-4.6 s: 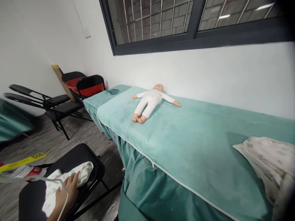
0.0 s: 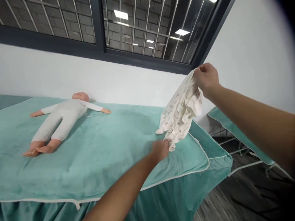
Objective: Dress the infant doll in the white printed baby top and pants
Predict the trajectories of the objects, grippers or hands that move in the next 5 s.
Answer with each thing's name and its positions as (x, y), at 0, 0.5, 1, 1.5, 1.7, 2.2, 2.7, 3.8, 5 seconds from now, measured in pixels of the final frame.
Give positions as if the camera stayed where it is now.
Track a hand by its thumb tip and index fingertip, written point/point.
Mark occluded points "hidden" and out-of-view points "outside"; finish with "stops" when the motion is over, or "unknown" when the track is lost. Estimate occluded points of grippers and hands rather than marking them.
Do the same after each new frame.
white printed baby top: (184, 98) (169, 101) (133, 114) (113, 125) (116, 126) (121, 131) (123, 138) (124, 132) (124, 130)
white printed baby pants: (177, 131) (169, 134) stops
left hand: (168, 148)/(169, 146) (157, 127)/(151, 118) (116, 117)/(116, 109) (89, 108)/(93, 105) (86, 109)/(89, 107) (90, 114)/(88, 112) (114, 129)/(116, 128) (119, 120)/(114, 120) (122, 125)/(120, 120)
right hand: (196, 74)/(195, 74) (157, 72)/(159, 75) (121, 88)/(126, 90) (143, 108)/(138, 108) (144, 111)/(140, 112) (152, 118)/(148, 117) (132, 129)/(132, 129) (131, 121)/(132, 119) (125, 127)/(128, 122)

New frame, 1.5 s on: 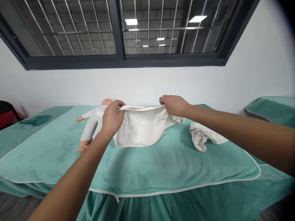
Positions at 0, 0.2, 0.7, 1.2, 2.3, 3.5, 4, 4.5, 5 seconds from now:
white printed baby top: (142, 125) (144, 125) (147, 131) (149, 137) (148, 131) stops
left hand: (122, 110)/(124, 107) (120, 111)/(121, 109) (121, 115)/(118, 114) (139, 129)/(140, 128) (142, 120)/(138, 120) (145, 125)/(143, 120) (147, 130)/(144, 125) stops
right hand: (169, 107)/(164, 107) (170, 110)/(165, 111) (177, 116)/(172, 116) (156, 128)/(156, 128) (154, 120)/(154, 118) (149, 127)/(150, 122) (153, 149)/(152, 139) (175, 126)/(176, 126) (173, 126)/(175, 126)

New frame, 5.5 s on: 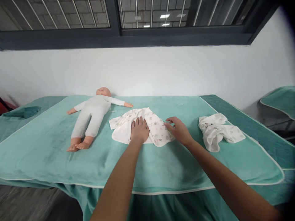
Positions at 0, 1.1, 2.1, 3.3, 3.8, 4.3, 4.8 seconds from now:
white printed baby top: (148, 126) (149, 126) (150, 126) (153, 126) stops

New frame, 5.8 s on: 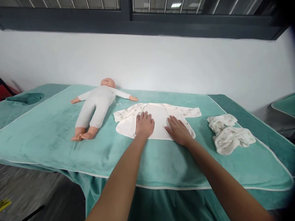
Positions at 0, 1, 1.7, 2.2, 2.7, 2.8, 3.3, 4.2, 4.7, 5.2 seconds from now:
white printed baby top: (158, 122) (156, 122) (155, 122) (157, 124) (154, 123) (154, 124) (157, 120) (132, 121) stops
infant doll: (101, 98) (101, 98) (101, 98) (101, 98) (101, 98) (101, 98) (101, 98) (98, 101) (103, 99) (156, 113)
left hand: (152, 119)/(151, 115) (145, 119)/(148, 116) (133, 123)/(126, 119) (150, 139)/(151, 137) (122, 131)/(118, 129) (119, 127)/(114, 123) (113, 117)/(115, 111) (92, 111)/(87, 105) (94, 99)/(97, 99) (151, 117)/(145, 110)
right hand: (166, 128)/(168, 119) (139, 109)/(139, 106) (148, 106)/(148, 105) (151, 111)/(150, 108) (143, 106)/(143, 104) (143, 106)/(143, 105) (133, 118)/(130, 112) (110, 92)/(114, 93) (105, 81)/(112, 85) (154, 89)/(161, 88)

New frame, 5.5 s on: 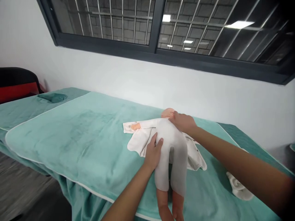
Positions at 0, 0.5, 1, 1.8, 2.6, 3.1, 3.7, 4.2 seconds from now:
white printed baby top: (145, 140) (145, 140) (151, 142) (153, 139) (154, 142) (187, 149) (163, 135) (154, 137)
infant doll: (171, 136) (170, 138) (170, 138) (170, 136) (174, 132) (167, 135) (166, 139) (163, 139)
left hand: (162, 139)/(157, 132) (159, 141)/(159, 137) (139, 123)/(139, 125) (144, 124)/(145, 125) (149, 123)/(149, 122) (166, 120)/(169, 119) (154, 140)/(154, 144) (128, 126)/(130, 118)
right hand: (169, 119)/(174, 115) (143, 129)/(146, 127) (152, 125)/(155, 127) (169, 117)/(167, 116) (182, 122)/(183, 122) (174, 129)/(175, 123) (176, 128)/(175, 125) (189, 129)/(190, 128)

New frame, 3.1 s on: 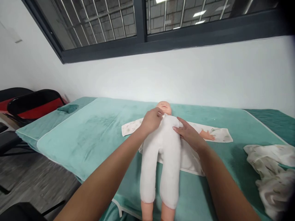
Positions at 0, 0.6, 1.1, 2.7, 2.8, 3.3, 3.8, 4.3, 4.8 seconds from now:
white printed baby top: (184, 153) (156, 136) (156, 136) (188, 149) (189, 148) (193, 143) (184, 127) (182, 130) (179, 131)
left hand: (161, 117)/(164, 116) (145, 143)/(147, 146) (127, 127)/(129, 118) (189, 126)/(192, 123) (186, 123)/(191, 120) (183, 122)/(184, 117) (174, 114)/(174, 115) (177, 126)/(180, 116) (169, 128)/(179, 119)
right hand: (174, 126)/(177, 118) (176, 125)/(178, 120) (197, 123)/(199, 122) (197, 120)/(196, 118) (199, 120)/(197, 118) (218, 117)/(211, 111) (193, 146)/(182, 125) (186, 148)/(178, 131) (183, 144)/(178, 134)

